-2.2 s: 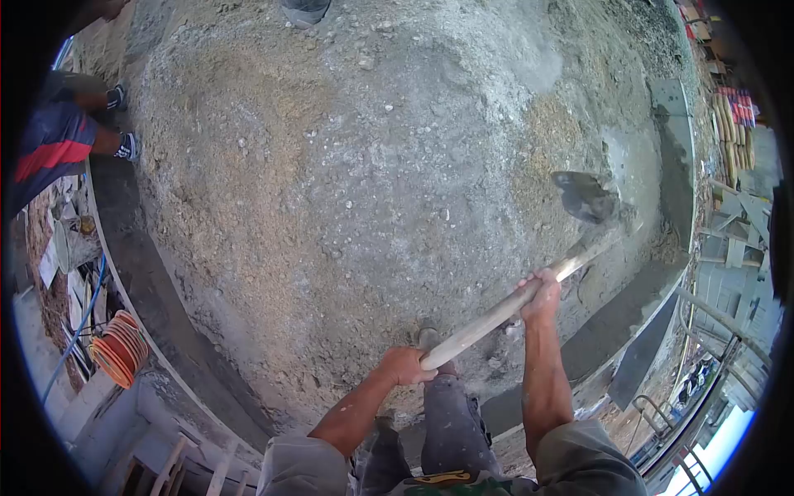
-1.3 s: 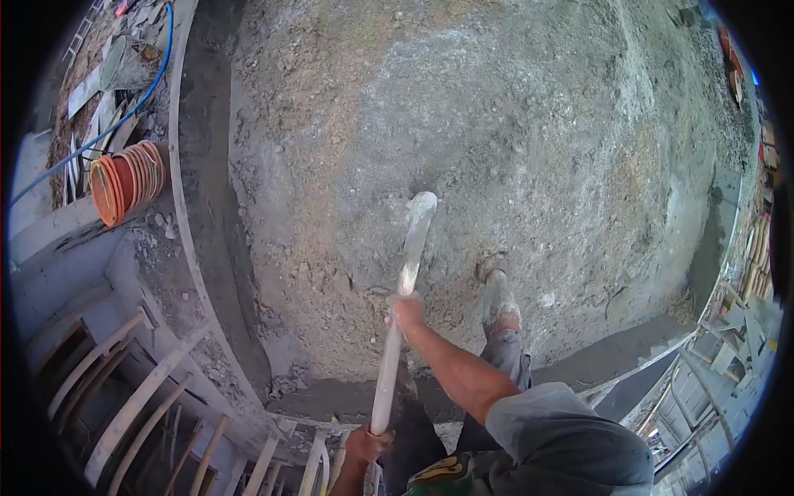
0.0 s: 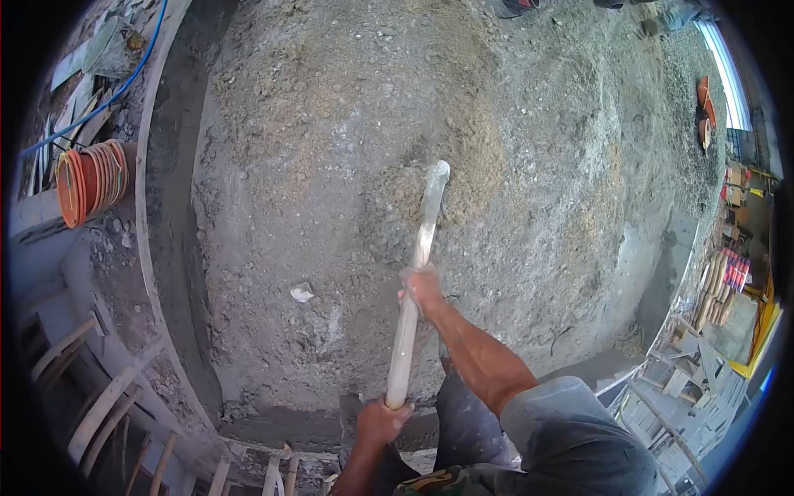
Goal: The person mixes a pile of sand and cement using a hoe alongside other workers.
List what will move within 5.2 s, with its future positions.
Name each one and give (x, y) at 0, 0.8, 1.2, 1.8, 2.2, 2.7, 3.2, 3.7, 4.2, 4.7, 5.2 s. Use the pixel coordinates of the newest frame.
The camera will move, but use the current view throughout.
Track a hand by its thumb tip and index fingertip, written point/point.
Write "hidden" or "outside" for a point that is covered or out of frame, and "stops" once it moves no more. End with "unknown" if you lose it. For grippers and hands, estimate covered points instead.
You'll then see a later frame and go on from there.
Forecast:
hoe with pale wooden handle: (421, 263) (396, 11) (387, 171) (357, 394) (340, 77) (329, 162) (290, 394) (272, 397) (366, 396) (476, 291) (433, 401)
left hand: (411, 408)/(392, 406) (416, 102)/(394, 109) (406, 288)/(391, 291) (351, 490)/(343, 484) (349, 241)/(331, 235) (357, 266)/(347, 271) (292, 469)/(287, 457) (296, 463)/(289, 450) (373, 489)/(369, 480) (443, 387)/(431, 379) outside/(379, 495)
right hand: (402, 274)/(406, 276) (382, 28)/(396, 32) (377, 217)/(396, 213) (329, 422)/(331, 419) (321, 81)/(330, 74) (329, 200)/(349, 191) (290, 369)/(292, 370) (253, 406)/(257, 403) (357, 392)/(358, 394) (472, 259)/(469, 260) (419, 403)/(417, 404)

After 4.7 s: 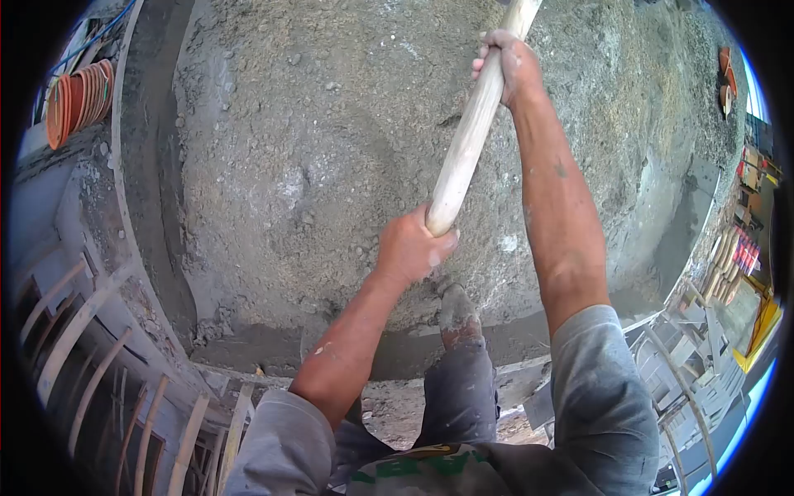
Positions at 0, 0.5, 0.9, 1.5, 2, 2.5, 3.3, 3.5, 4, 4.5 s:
hoe with pale wooden handle: (491, 84) (434, 284) (577, 131) (557, 304) (556, 284) (405, 328) (636, 302) (641, 340) (555, 464) hidden
left hand: (450, 246)/(432, 237) (367, 441)/(352, 434) (516, 274)/(497, 270) (452, 414)/(435, 391) (439, 412)/(407, 410) (403, 363)/(407, 375) (657, 445)/(636, 429) (361, 284)/(344, 281) (132, 106)/(140, 122) (210, 73)/(203, 107)
right hand: (482, 49)/(479, 55) (415, 285)/(411, 287) (569, 123)/(565, 127) (548, 299)/(543, 300) (557, 333)/(541, 329) (603, 346)/(598, 350) (618, 317)/(611, 317) (625, 370)/(621, 371) (555, 471)/(550, 472) outside

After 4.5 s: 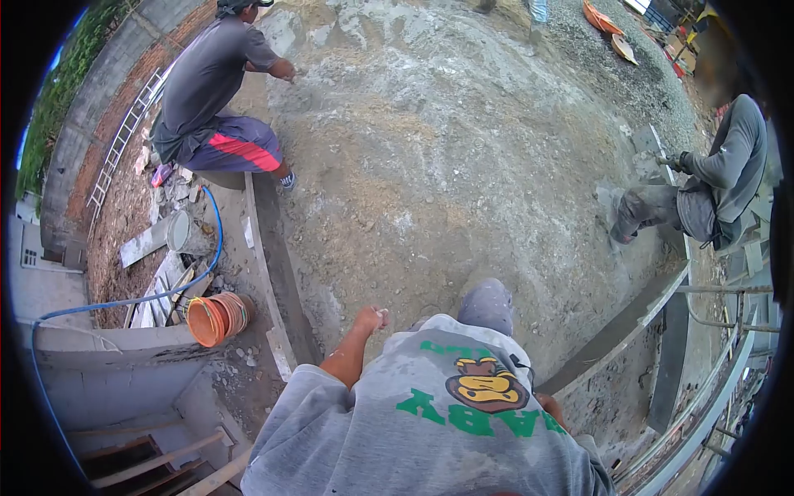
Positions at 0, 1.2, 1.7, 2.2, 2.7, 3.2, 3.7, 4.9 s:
hoe with pale wooden handle: hidden (537, 272) (441, 70) (452, 145) (501, 227) (408, 71) (473, 174) (423, 169)
left hand: (383, 311)/(382, 318) (488, 188)/(476, 198) (440, 65)/(437, 71) (446, 139)/(447, 141) (512, 210)/(512, 214) (402, 62)/(401, 65) (467, 169)/(467, 173) (414, 168)/(414, 174)
right hand: (539, 396)/(531, 403) (533, 292)/(535, 298) (462, 89)/(469, 94) (469, 167)/(472, 173) (534, 283)/(535, 287) (424, 98)/(425, 104) (495, 202)/(499, 209) (458, 193)/(459, 197)

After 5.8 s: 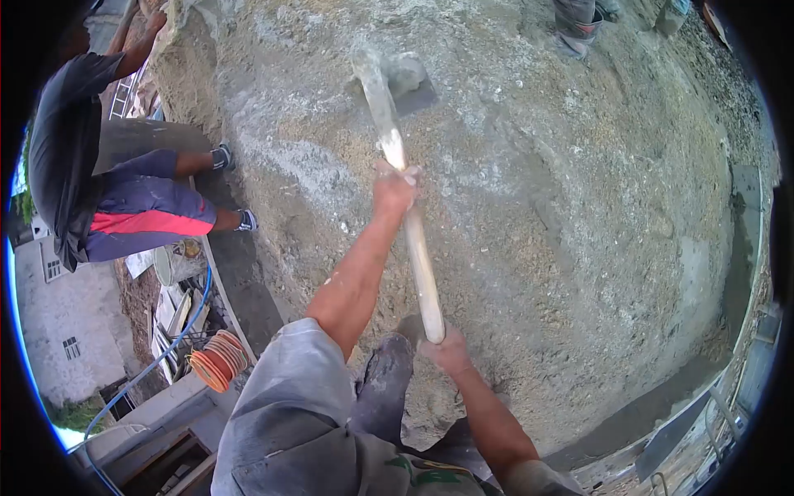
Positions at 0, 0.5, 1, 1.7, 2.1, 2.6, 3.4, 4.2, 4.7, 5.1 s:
hoe with pale wooden handle: (404, 192) (391, 215) (537, 402) (375, 113) (449, 205) (541, 423) (331, 132) (552, 399) (578, 440) (568, 468)
left hand: (413, 178)/(399, 174) (386, 184)/(385, 194) (544, 394)/(543, 395) (386, 112)/(386, 119) (464, 206)/(462, 216) (550, 404)/(546, 409) (333, 100)/(324, 108) (553, 377)/(553, 380) (585, 405)/(576, 407) (538, 431)/(524, 426)
right hand: (427, 346)/(433, 331) (428, 311)/(436, 306) outside/(535, 495) (414, 235)/(420, 223) (475, 308)/(484, 303) outside (354, 218)/(358, 217) (553, 483)/(561, 476) outside outside

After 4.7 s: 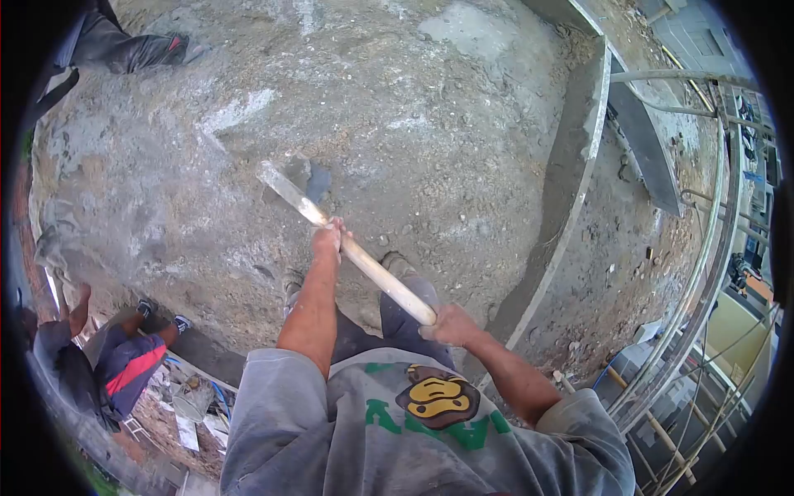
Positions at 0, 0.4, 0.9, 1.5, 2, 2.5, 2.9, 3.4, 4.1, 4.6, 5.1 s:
hoe with pale wooden handle: (347, 244) (306, 271) (382, 375) (401, 367) (416, 345) (420, 352) (432, 347) (428, 358) (431, 344) (427, 356) (429, 364)
left hand: (342, 216)/(345, 224) (296, 266)/(297, 273) (224, 372)/(227, 372) (243, 386)/(248, 385) (258, 413)/(267, 416) (264, 406)/(270, 407) (272, 397)/(282, 402) (266, 405)/(275, 409) (271, 398)/(279, 400) (273, 397)/(282, 400) (271, 388)/(278, 391)
right hand: (427, 331)/(433, 317) (389, 353)/(395, 349) (403, 409)/(402, 411) (409, 378)/(416, 376) (415, 343)/(420, 336) (417, 353)/(423, 344) (429, 346)/(435, 339) (427, 360)/(433, 351) (429, 345)/(436, 337) (428, 358)/(434, 350) (428, 366)/(437, 357)

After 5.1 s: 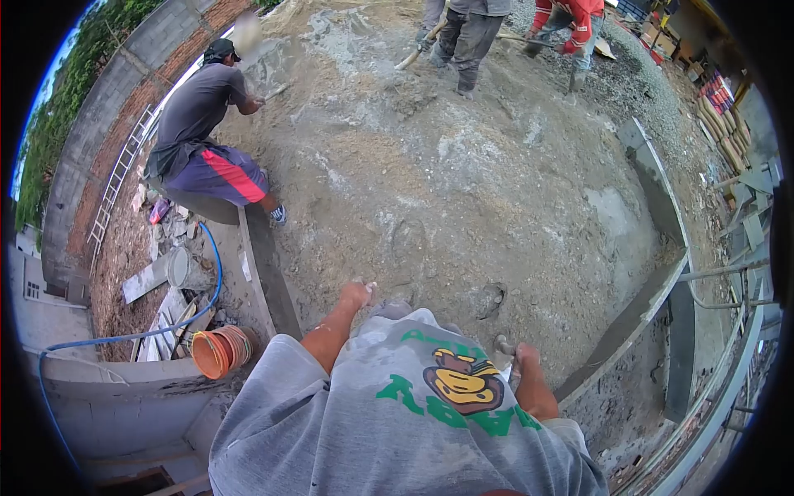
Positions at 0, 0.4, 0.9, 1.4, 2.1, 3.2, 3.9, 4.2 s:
left hand: (372, 284)/(367, 295) (377, 281)/(372, 292) (375, 282)/(370, 290) (375, 281)/(371, 290) (380, 281)/(376, 287) (380, 282)/(375, 287) (367, 276)/(360, 279) (386, 267)/(378, 270)
right hand: (512, 352)/(517, 354) (513, 348)/(513, 356) (513, 350)/(516, 356) (513, 349)/(515, 356) (514, 350)/(516, 354) (514, 348)/(515, 354) (505, 367)/(503, 370) (489, 355)/(489, 358)

